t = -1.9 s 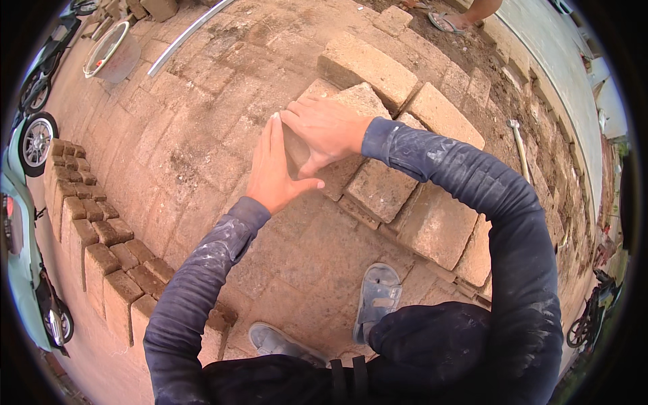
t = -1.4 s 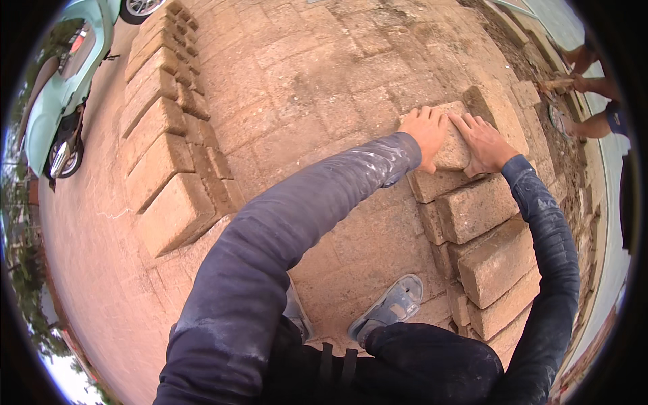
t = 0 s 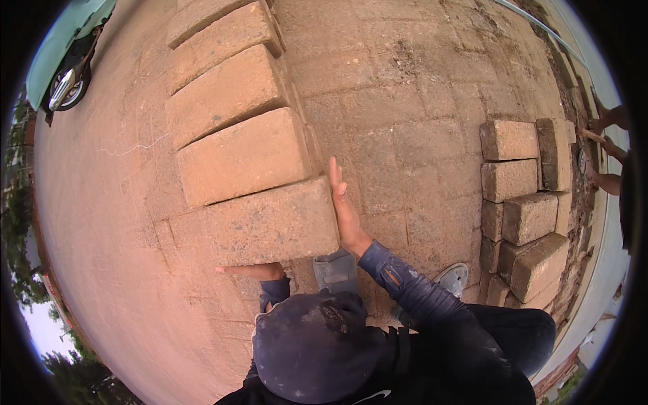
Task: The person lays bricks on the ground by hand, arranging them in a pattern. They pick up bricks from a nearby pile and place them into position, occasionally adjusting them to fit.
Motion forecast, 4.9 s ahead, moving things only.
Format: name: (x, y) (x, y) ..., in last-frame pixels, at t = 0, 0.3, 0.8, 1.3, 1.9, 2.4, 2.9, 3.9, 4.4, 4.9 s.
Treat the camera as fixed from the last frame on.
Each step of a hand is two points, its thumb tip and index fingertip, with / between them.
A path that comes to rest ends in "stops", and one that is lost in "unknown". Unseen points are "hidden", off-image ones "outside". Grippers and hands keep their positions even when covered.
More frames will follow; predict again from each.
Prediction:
speckled tan paving brick: (273, 223) (258, 231) (255, 221) stops
tan paving brick: (554, 154) (554, 154) (546, 143) (543, 136) (383, 256) (297, 257) (286, 241) (276, 249) (276, 249) hidden
left hand: (215, 269)/(221, 238) (197, 240)/(201, 224) (194, 232)/(173, 238) (202, 217)/(182, 244) (228, 242)/(203, 251) (304, 281)/(260, 279) (284, 260)/(247, 255) (217, 226)/(194, 212) (466, 171)/(442, 150) (480, 128)/(466, 106)
right hand: (339, 186)/(333, 161) (302, 193)/(305, 168) (527, 130)/(546, 102) (541, 144)/(553, 113) (415, 266)/(369, 240) (328, 275)/(341, 244) (333, 263)/(334, 231) (512, 121)/(523, 135) (524, 123)/(526, 136) (522, 138)/(523, 137)

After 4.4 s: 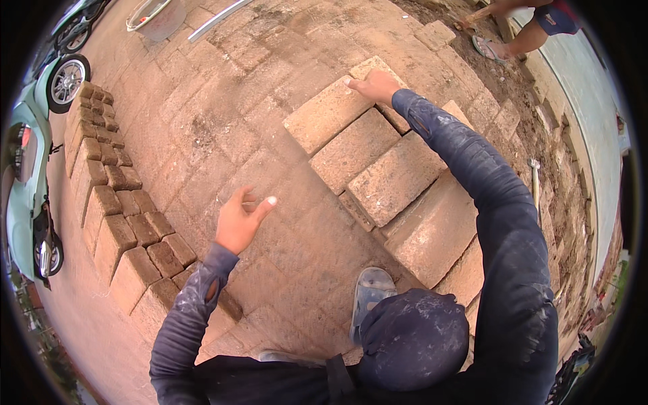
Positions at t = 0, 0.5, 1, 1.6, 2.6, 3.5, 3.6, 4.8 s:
tan paving brick: (326, 113) (320, 114) (317, 111) (277, 127) (201, 340) hidden hidden (195, 372)
light tan paving brick: (433, 231) (433, 231) (433, 231) (433, 231) (433, 231) (433, 231) (433, 231) (238, 317)
left hand: (264, 201)/(247, 193) (293, 133)/(269, 124) (292, 148)/(278, 99) (272, 156)/(256, 107) (222, 347)/(189, 345) (208, 326)/(196, 301) (235, 328)/(227, 302) (202, 337)/(215, 319)
right hand: (341, 81)/(367, 88) (347, 99)/(360, 93) (348, 122)/(334, 81) (322, 131)/(280, 91) (213, 332)/(214, 295) (442, 164)/(466, 125) (452, 166)/(477, 131) (254, 294)/(280, 265)

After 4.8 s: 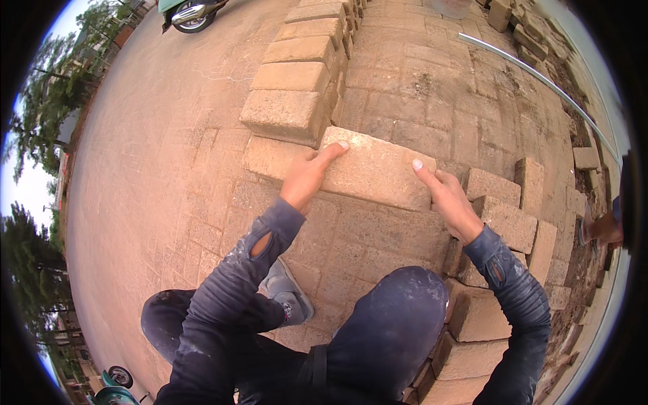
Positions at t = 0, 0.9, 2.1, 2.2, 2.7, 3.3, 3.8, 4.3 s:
light tan paving brick: (377, 169) (270, 142) (273, 148) stops
speckled tan paving brick: (506, 223) (506, 223) (502, 222) (506, 209) (497, 201) (283, 240) (282, 202) (277, 198)
left hand: (344, 145)/(340, 158) (232, 129)/(227, 125) (474, 229)/(494, 186) (476, 213)/(498, 171) (469, 207)/(497, 171) (267, 255)/(275, 212) (280, 221)/(253, 189) (257, 219)/(250, 200)
right hand: (419, 167)/(420, 184) (281, 153)/(315, 128) (506, 250)/(528, 207) (505, 247)/(529, 202) (508, 230)/(518, 180) (308, 262)/(301, 216) (299, 230)/(317, 210) (389, 201)/(404, 181)

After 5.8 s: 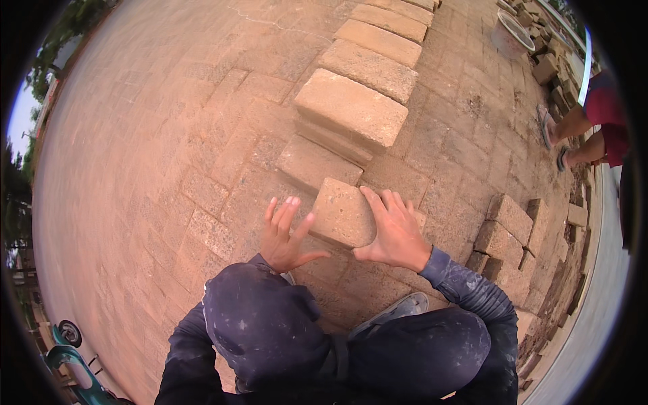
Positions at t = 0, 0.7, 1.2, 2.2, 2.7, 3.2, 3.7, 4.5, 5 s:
tan paving brick: (359, 216) (323, 164) (318, 165) (318, 165) (318, 165) hidden hidden hidden hidden
rough speckled paving brick: (510, 217) (510, 217) (502, 218) (487, 185) (397, 224) (315, 147) (323, 150) stops
tan paving brick: (537, 225) (537, 225) (537, 225) (537, 225) (537, 225) (537, 225) (538, 221) (526, 196) (430, 207)
left hand: (326, 249)/(311, 208) (319, 193)/(309, 156) (305, 194)/(286, 141) (318, 198)/(294, 142) (321, 187)/(266, 154) (286, 152)/(258, 139) (292, 110)/(264, 100) (301, 115)/(261, 109) (263, 168)/(252, 164)
right hand: (364, 247)/(371, 187) (502, 226)/(516, 220) (521, 213)/(526, 234) (476, 186)/(505, 179) (403, 260)/(419, 188) (339, 183)/(338, 144) (522, 222)/(539, 226) (519, 203)/(542, 201) (452, 241)/(450, 185)

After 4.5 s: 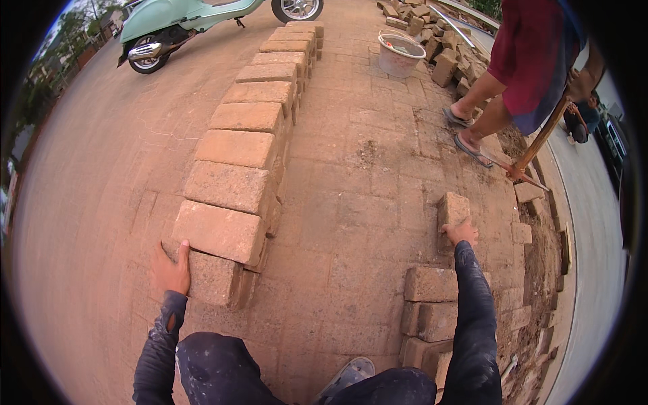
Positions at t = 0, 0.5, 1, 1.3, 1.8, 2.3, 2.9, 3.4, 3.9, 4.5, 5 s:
tan paving brick: (454, 218) (330, 285) (222, 338) (219, 319) (217, 314) hidden hidden hidden hidden (202, 325) hidden
smooth tan paving brick: (453, 362) (453, 362) (453, 362) (453, 362) (453, 362) (453, 362) (453, 362) (444, 360) (396, 371) (219, 377) (207, 304)
left hand: (185, 241)/(157, 240) (168, 292)/(164, 288) (196, 331)/(202, 327) (215, 338)/(179, 314) (205, 321)/(181, 300) (220, 261)/(208, 225) (223, 249)/(214, 217) (380, 348)/(367, 324) (376, 364)/(364, 341) (201, 374)/(198, 355) (185, 306)/(170, 285)
right hand: (445, 231)/(473, 215) (354, 316)/(333, 266) (245, 361)/(222, 334) (258, 356)/(274, 344) (245, 338)/(258, 330) (476, 365)/(489, 361) (474, 387)/(484, 387) (473, 328)/(475, 339) (416, 361)/(421, 364) (249, 383)/(260, 376) (319, 370)/(340, 351)

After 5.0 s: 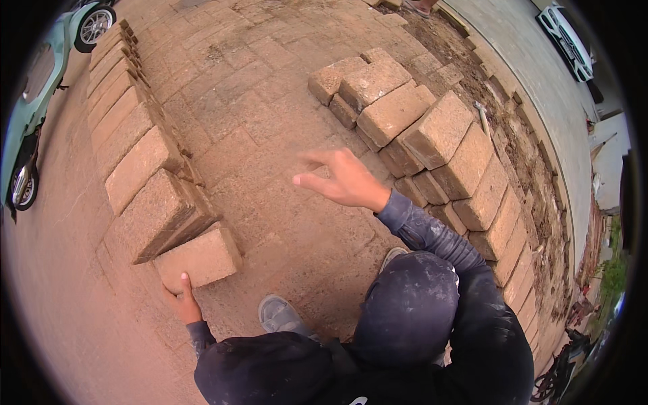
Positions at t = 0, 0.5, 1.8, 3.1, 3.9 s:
tan paving brick: (440, 129) (425, 135) (187, 264) (171, 258) (171, 258)
white-flecked paving brick: (375, 81) (375, 81) (375, 81) (375, 81) (339, 107)
left hand: (183, 277)/(164, 279) (319, 230)/(308, 210) (170, 281)/(146, 277) (229, 295)/(199, 291) (316, 106)/(315, 122)
right hand: (298, 180)/(304, 158) (439, 96)/(454, 109) (218, 253)/(235, 223) (342, 98)/(350, 87) (334, 88)/(361, 82)

